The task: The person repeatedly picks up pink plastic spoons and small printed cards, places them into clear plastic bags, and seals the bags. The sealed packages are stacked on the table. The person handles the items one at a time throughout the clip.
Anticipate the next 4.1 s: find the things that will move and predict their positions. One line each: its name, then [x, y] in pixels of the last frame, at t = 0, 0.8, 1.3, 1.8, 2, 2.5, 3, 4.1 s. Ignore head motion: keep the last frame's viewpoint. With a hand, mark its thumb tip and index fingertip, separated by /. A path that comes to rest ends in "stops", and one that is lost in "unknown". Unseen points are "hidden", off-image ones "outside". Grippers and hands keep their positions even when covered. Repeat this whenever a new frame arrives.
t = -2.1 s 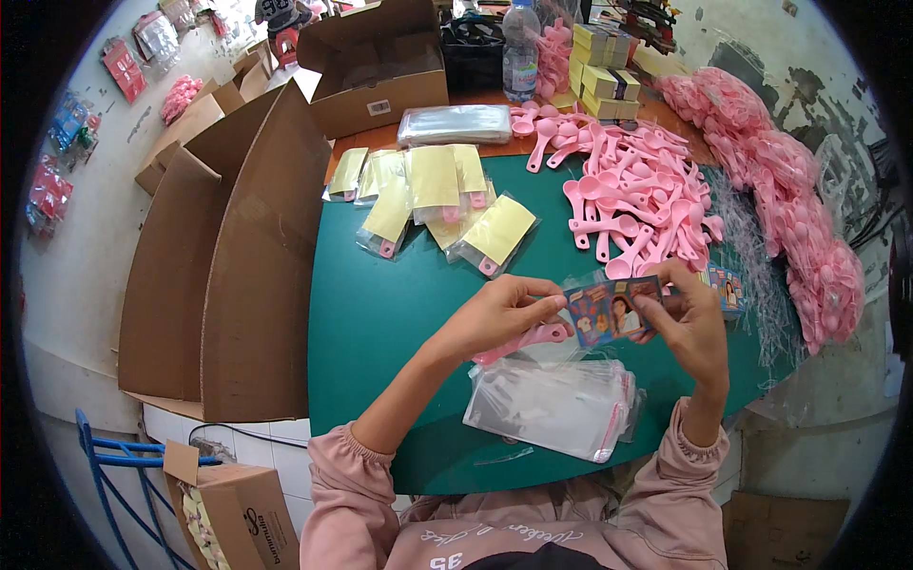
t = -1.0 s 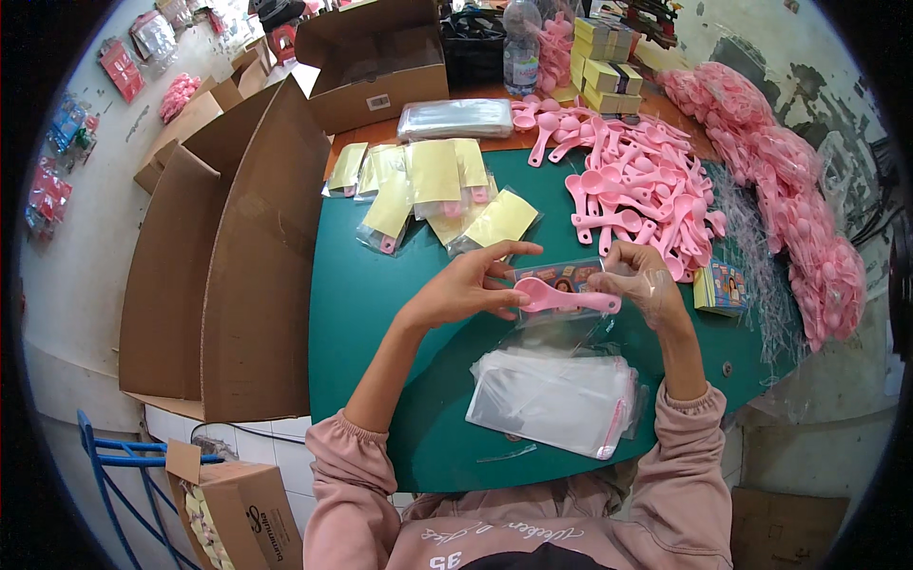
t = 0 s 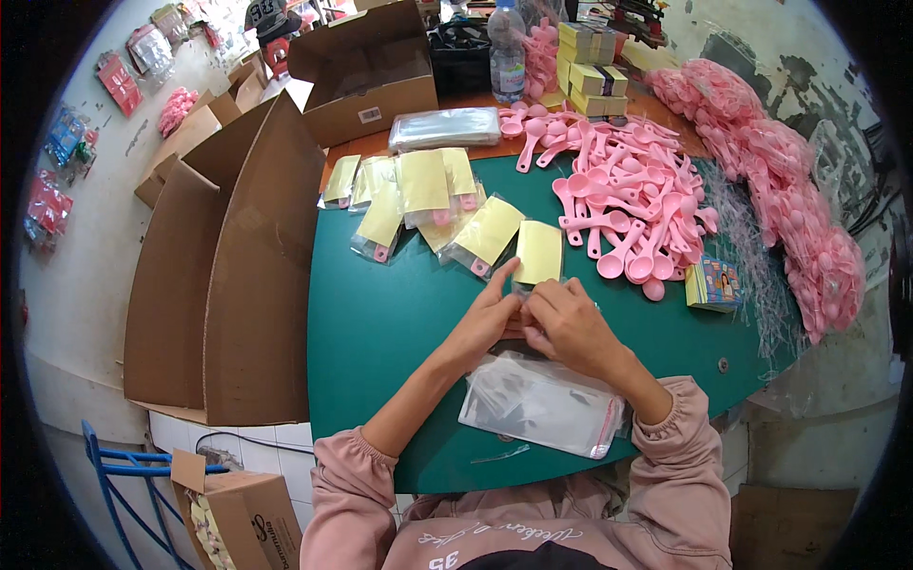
pink plastic spoon: hidden [537, 280] [551, 282] [564, 283] [564, 286] [558, 289] [458, 203] [458, 203]
printed card with yellow back: [538, 252] [539, 254] [546, 244] [546, 254] [545, 256] [541, 255] [471, 211] [471, 211]
clear plastic bag: [536, 262] [537, 267] [547, 263] [547, 262] [546, 265] [542, 264] [467, 213] [467, 213]
bagged spoon with yellow card: [486, 234] [486, 234] [486, 234] [486, 234] [486, 234] [486, 234] [457, 196] [420, 189]
bagged spoon with yellow card: [422, 184] [422, 184] [422, 184] [422, 184] [422, 184] [422, 184] [434, 168] [411, 152]
left hand: [518, 296]/[512, 262] [518, 298]/[542, 286] [522, 308]/[533, 285] [531, 307]/[525, 304] [528, 308]/[520, 304] [520, 293]/[524, 274] [483, 249]/[470, 205] [554, 312]/[559, 283]
right hand: [531, 330]/[533, 316] [712, 179]/[716, 160] [570, 301]/[572, 290] [570, 297]/[573, 299] [573, 291]/[578, 291] [581, 284]/[581, 268] [590, 241]/[576, 221] [644, 237]/[646, 223]

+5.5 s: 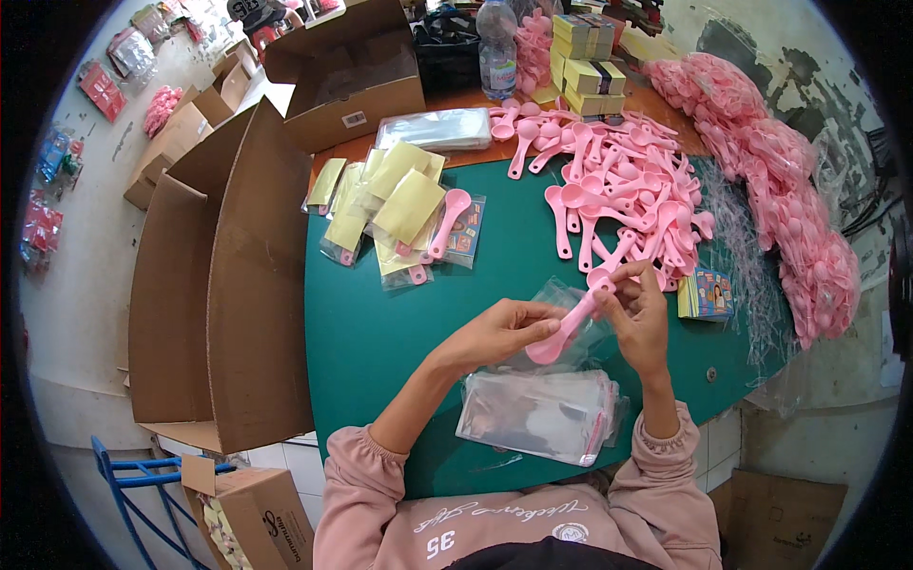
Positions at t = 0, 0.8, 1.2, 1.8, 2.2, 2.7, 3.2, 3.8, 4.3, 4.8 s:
pink plastic spoon: [568, 325] [500, 340] [514, 352] [540, 331] [557, 316] hidden hidden hidden hidden [528, 308]
printed card with yellow back: [713, 294] [717, 290] [637, 277] [588, 341] [576, 307] [528, 261] [528, 260] [527, 261] [524, 276] [515, 272]
clear plastic bag: [559, 331] [529, 335] [540, 334] [568, 358] [583, 313] [530, 274] [528, 277] [527, 277] [524, 289] [517, 293]
left hand: [558, 325]/[569, 321] [534, 286]/[550, 299] [551, 301]/[565, 316] [568, 356]/[566, 290] [528, 325]/[540, 276] [505, 310]/[497, 288] [509, 341]/[494, 303] [509, 342]/[498, 307] [507, 341]/[479, 298] [506, 335]/[508, 320]
right hand: [598, 290]/[610, 279] [732, 291]/[741, 290] [669, 279]/[673, 259] [580, 356]/[578, 334] [610, 310]/[617, 303] [536, 346]/[529, 315] [535, 347]/[533, 334] [537, 346]/[533, 335] [524, 369]/[527, 357] [664, 270]/[666, 265]

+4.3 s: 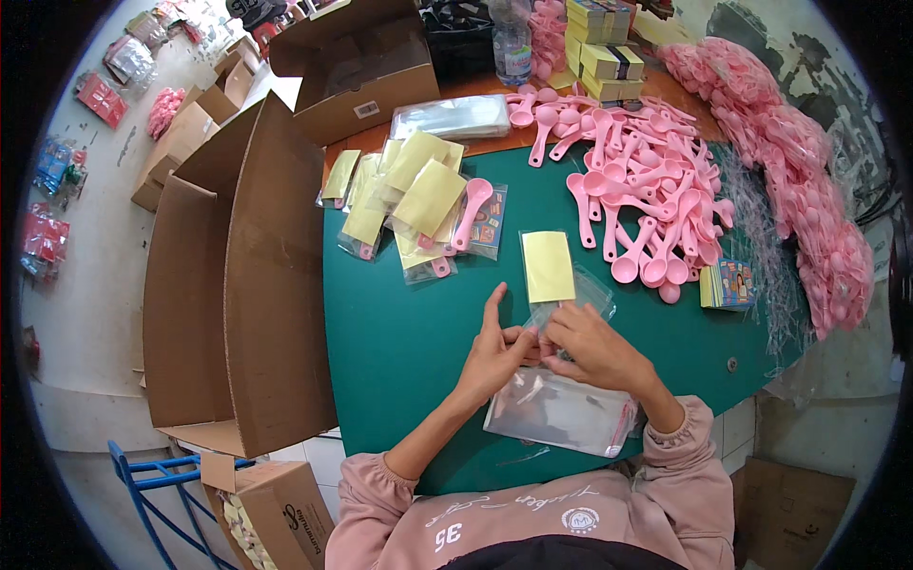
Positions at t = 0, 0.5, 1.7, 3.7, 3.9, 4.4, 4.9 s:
pink plastic spoon: hidden [553, 299] [561, 303] [507, 223] stops
printed card with yellow back: [548, 266] [540, 263] [540, 268] [502, 188] stops
clear plastic bag: [548, 279] [542, 285] [544, 277] [500, 197] stops
pink plastic spoon: hidden hidden hidden [626, 254] [618, 254] [618, 260] [615, 271]
clear plastic bag: [589, 295] [589, 295] [589, 295] [569, 322] [571, 319] [568, 321] [581, 326]
left hand: [532, 333]/[501, 289] [531, 327]/[533, 312] [529, 330]/[526, 325] [562, 299]/[559, 283] [566, 291]/[559, 277] [569, 295]/[565, 278] [576, 309]/[579, 292]
right hand: [550, 361]/[553, 349] [688, 261]/[689, 255] [578, 319]/[581, 317] [660, 228]/[665, 209] [651, 232]/[657, 212] [651, 237]/[661, 217] [641, 244]/[654, 226]

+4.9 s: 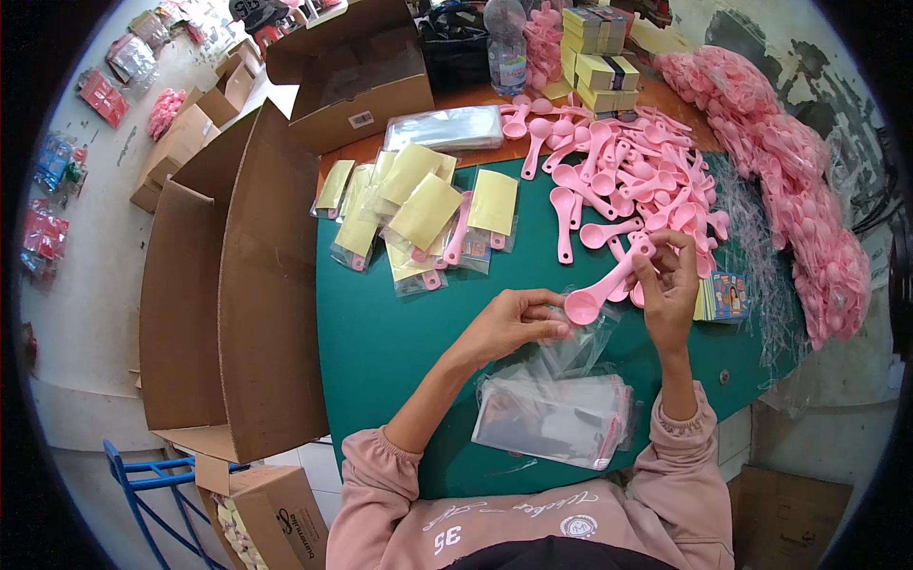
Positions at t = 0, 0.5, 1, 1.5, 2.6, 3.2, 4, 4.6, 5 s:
pink plastic spoon: [605, 286] [581, 304] [533, 359] [531, 358] [571, 386] [573, 363] [558, 298] [534, 308] [535, 312]
printed card with yellow back: [729, 295] [729, 295] [729, 295] [733, 296] [606, 354] [575, 340] [560, 280] [520, 269] [518, 275]
clear plastic bag: [568, 342] [559, 333] [548, 348] [554, 341] [585, 376] [582, 347] [569, 293] [519, 287] [517, 291]
left hand: [566, 323]/[569, 306] [567, 311]/[576, 307] [559, 303]/[571, 314] [563, 304]/[578, 314] [583, 369]/[579, 298] [543, 368]/[547, 307] [512, 320]/[486, 277] [493, 349]/[485, 307] [498, 350]/[490, 302]
right hand: [632, 259]/[645, 241] [607, 275]/[619, 256] [632, 320]/[601, 295] [752, 292]/[761, 285] [605, 369]/[606, 354] [602, 346]/[605, 336] [594, 327]/[586, 305] [527, 363]/[527, 340] [513, 367]/[518, 353]

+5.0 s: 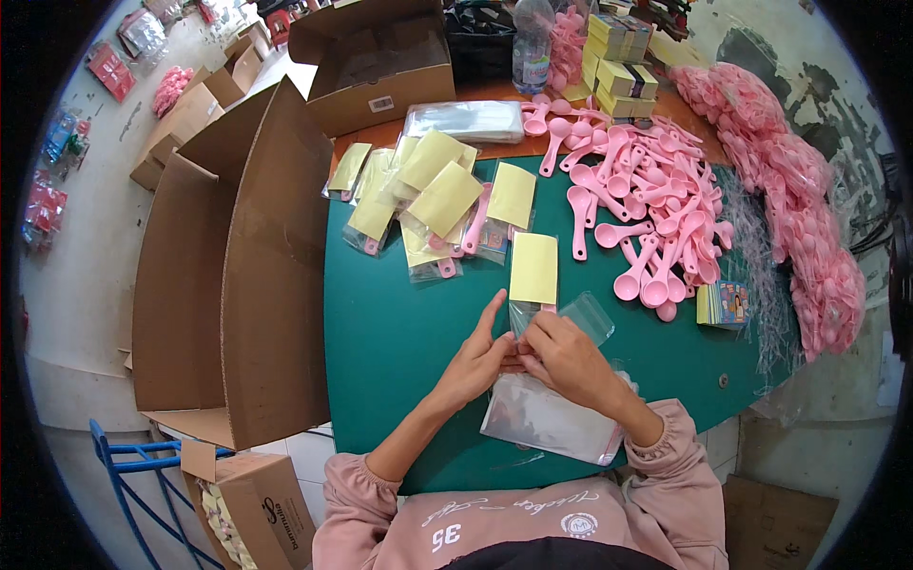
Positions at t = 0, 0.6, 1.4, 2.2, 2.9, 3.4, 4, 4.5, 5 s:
pink plastic spoon: [548, 306] [557, 320] [554, 324] [566, 314] [568, 317] [564, 320] [474, 241] stops
printed card with yellow back: [534, 268] [541, 280] [536, 284] [542, 277] [542, 279] [540, 280] [442, 205] stops
clear plastic bag: [532, 284] [541, 295] [536, 297] [546, 295] [544, 288] [542, 290] [444, 214] stops
pink plastic spoon: [579, 219] [579, 219] [579, 219] [579, 219] [579, 219] [579, 219] [563, 222] [611, 242] [596, 270]
clear plastic bag: [585, 319] [585, 319] [585, 319] [585, 319] [585, 319] [585, 319] [556, 350] [562, 316] [553, 326]
left hand: [509, 342]/[502, 294] [523, 343]/[535, 312] [521, 348]/[520, 310] [527, 344]/[553, 334] [528, 343]/[521, 335] [522, 342]/[519, 321] [561, 323]/[564, 292] [558, 287]/[558, 289] [559, 289]/[558, 285]
right hand: [524, 359]/[530, 346] [558, 367]/[562, 348] [534, 373]/[538, 368] [578, 350]/[582, 310] [572, 323]/[573, 323] [570, 324]/[568, 311] [586, 252]/[591, 236] [643, 241]/[641, 229] [626, 253]/[639, 232]

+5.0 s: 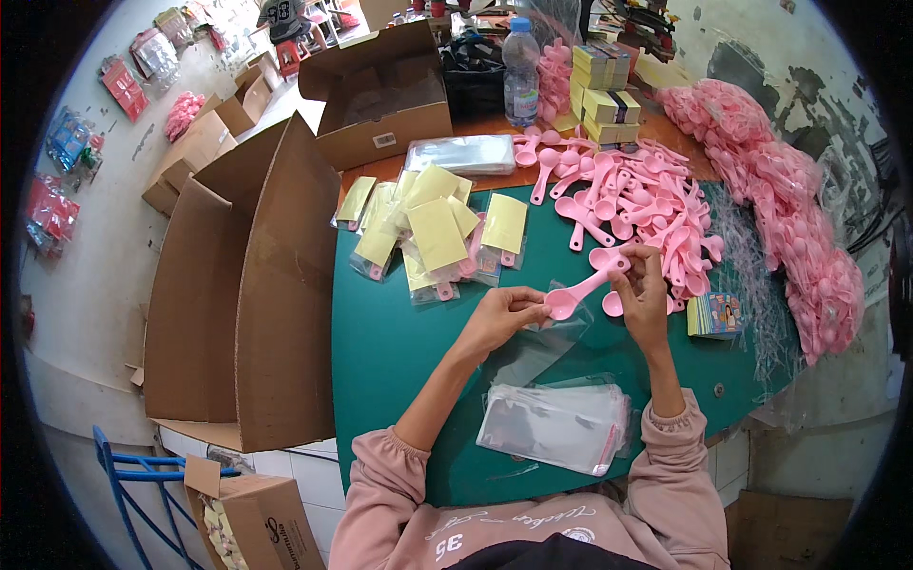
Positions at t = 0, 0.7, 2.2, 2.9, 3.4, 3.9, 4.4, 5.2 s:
pink plastic spoon: [582, 289] [513, 344] [515, 343] [535, 362] [529, 356] [541, 376] [570, 331] [563, 310]
printed card with yellow back: [723, 313] [723, 313] [758, 300] [605, 317] [612, 330] [592, 352] [584, 321] [548, 277]
clear plastic bag: [542, 342] [538, 327] [552, 327] [559, 354] [559, 350] [565, 368] [585, 326] [549, 294]
left hand: [549, 309]/[550, 306] [546, 293]/[562, 310] [552, 301]/[566, 316] [566, 318]/[581, 334] [567, 320]/[578, 333] [583, 353]/[594, 333] [545, 333]/[556, 297] [530, 339]/[523, 310]
right hand: [611, 272]/[623, 251] [607, 327]/[567, 307] [785, 297]/[786, 297] [632, 314]/[642, 291] [643, 321]/[646, 315] [591, 364]/[603, 352] [611, 321]/[626, 329] [553, 359]/[552, 338]

